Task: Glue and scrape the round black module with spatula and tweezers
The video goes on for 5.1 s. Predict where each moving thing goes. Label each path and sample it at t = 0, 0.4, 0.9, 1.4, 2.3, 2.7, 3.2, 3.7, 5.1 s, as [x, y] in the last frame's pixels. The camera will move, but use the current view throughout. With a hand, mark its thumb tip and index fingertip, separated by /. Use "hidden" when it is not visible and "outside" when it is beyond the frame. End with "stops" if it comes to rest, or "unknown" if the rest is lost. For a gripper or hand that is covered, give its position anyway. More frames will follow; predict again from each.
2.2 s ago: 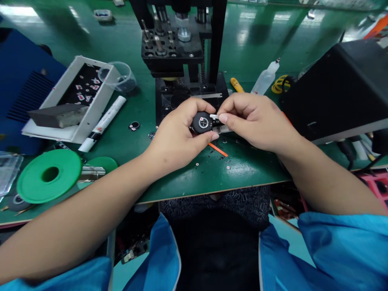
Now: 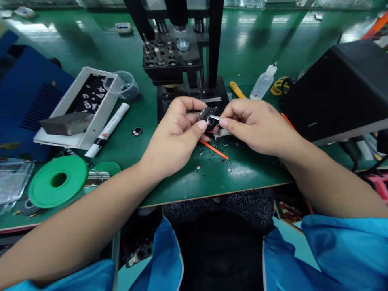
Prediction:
round black module: [209, 119] [210, 117] [212, 117] [210, 119] [211, 115] [210, 116] [205, 118] [202, 121] [200, 126]
flat metal spatula tool: [217, 118] [217, 117] [217, 119] [217, 121] [217, 114] [216, 114] [213, 116] [212, 120] [209, 127]
left hand: [216, 121]/[204, 108] [222, 118]/[205, 108] [218, 126]/[216, 103] [221, 131]/[216, 106] [223, 117]/[218, 106] [221, 116]/[217, 107] [204, 96]/[215, 116] [201, 88]/[208, 126] [200, 93]/[201, 134]
right hand: [216, 123]/[221, 128] [217, 121]/[219, 127] [219, 123]/[224, 129] [217, 123]/[224, 130] [213, 120]/[222, 123] [215, 118]/[223, 122] [216, 118]/[216, 123] [213, 123]/[217, 129] [212, 127]/[213, 135]

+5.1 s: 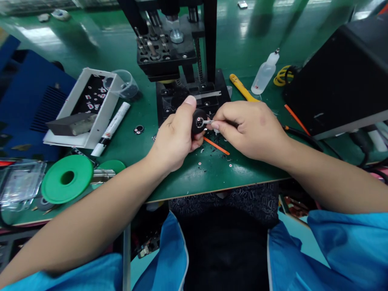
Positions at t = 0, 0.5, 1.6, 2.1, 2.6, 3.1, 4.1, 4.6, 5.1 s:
left hand: [198, 87]/[201, 130] [189, 83]/[204, 128] [196, 83]/[199, 132] [210, 87]/[198, 136] [199, 86]/[199, 133] unknown

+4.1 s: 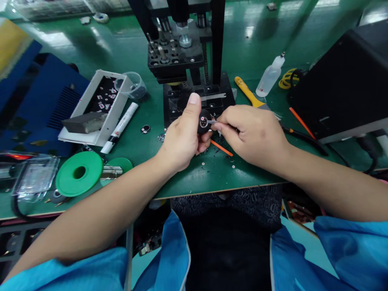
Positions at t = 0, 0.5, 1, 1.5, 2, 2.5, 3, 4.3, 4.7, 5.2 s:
left hand: [199, 76]/[211, 126] [208, 95]/[210, 131] [202, 90]/[209, 129] [205, 90]/[207, 129] [205, 88]/[209, 127] [202, 84]/[213, 125] [202, 81]/[214, 124] [200, 83]/[212, 127] [206, 90]/[213, 127] [201, 88]/[214, 124]

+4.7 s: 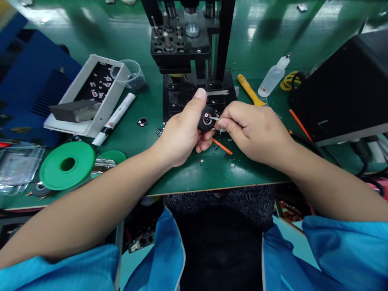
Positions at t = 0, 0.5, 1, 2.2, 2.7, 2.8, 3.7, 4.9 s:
round black module: [207, 119] [206, 118] [206, 121] [202, 115] [206, 113] [208, 112] [214, 107] [215, 107]
flat metal spatula tool: [216, 119] [217, 116] [217, 120] [218, 115] [218, 116] [218, 115] [222, 110] [223, 106]
left hand: [209, 85]/[214, 124] [204, 83]/[216, 121] [211, 85]/[214, 125] [195, 84]/[215, 118] [204, 93]/[223, 107] [205, 92]/[223, 104] [217, 91]/[222, 90] [213, 90]/[222, 92]
right hand: [218, 120]/[221, 127] [218, 120]/[220, 126] [217, 123]/[219, 130] [223, 121]/[219, 124] [225, 120]/[223, 125] [225, 120]/[223, 124] [224, 115]/[225, 119] [224, 108]/[226, 117]

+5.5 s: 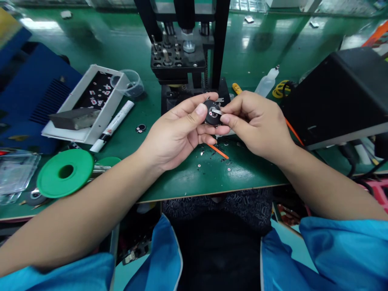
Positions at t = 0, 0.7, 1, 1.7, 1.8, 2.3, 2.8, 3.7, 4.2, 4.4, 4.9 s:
round black module: [212, 112] [211, 112] [211, 112] [212, 120] [213, 122] [215, 128] [215, 130] [218, 124] [215, 124] [214, 125] [211, 127]
flat metal spatula tool: [219, 112] [219, 111] [219, 111] [236, 111] [235, 112] [228, 122] [226, 122] [231, 116] [237, 109] [234, 116] [222, 127]
left hand: [212, 98]/[218, 98] [212, 98]/[217, 98] [210, 99]/[218, 100] [218, 94]/[223, 115] [218, 94]/[223, 120] [224, 95]/[220, 132] [228, 100]/[221, 135] [240, 124]/[226, 119] [230, 104]/[220, 121] [225, 97]/[220, 127] [221, 87]/[217, 135]
right hand: [219, 114]/[222, 121] [220, 115]/[222, 122] [220, 115]/[221, 122] [221, 116]/[222, 118] [222, 117]/[223, 122] [222, 122]/[221, 129] [222, 129]/[225, 131] [224, 128]/[231, 128] [220, 122]/[225, 123] [223, 122]/[223, 128] [222, 124]/[219, 130]

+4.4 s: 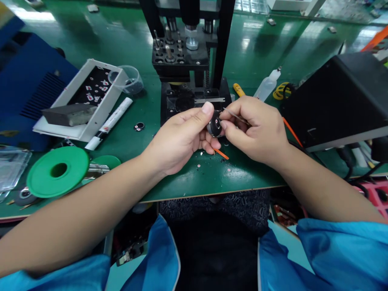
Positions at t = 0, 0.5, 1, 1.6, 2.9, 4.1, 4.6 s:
round black module: [215, 125] [212, 127] [213, 130] [209, 132] [212, 137] [201, 123] [202, 123]
flat metal spatula tool: [235, 116] [223, 127] [219, 134] [222, 131] [216, 134] [218, 125] [215, 124]
left hand: [228, 97]/[221, 127] [224, 87]/[218, 135] [225, 95]/[219, 145] [221, 93]/[220, 137] [222, 95]/[219, 144] [198, 87]/[220, 122] [199, 89]/[221, 121]
right hand: [225, 123]/[224, 128] [223, 124]/[219, 130] [221, 130]/[224, 137] [224, 129]/[220, 136] [225, 134]/[221, 141] [223, 128]/[223, 131] [221, 129]/[220, 132]

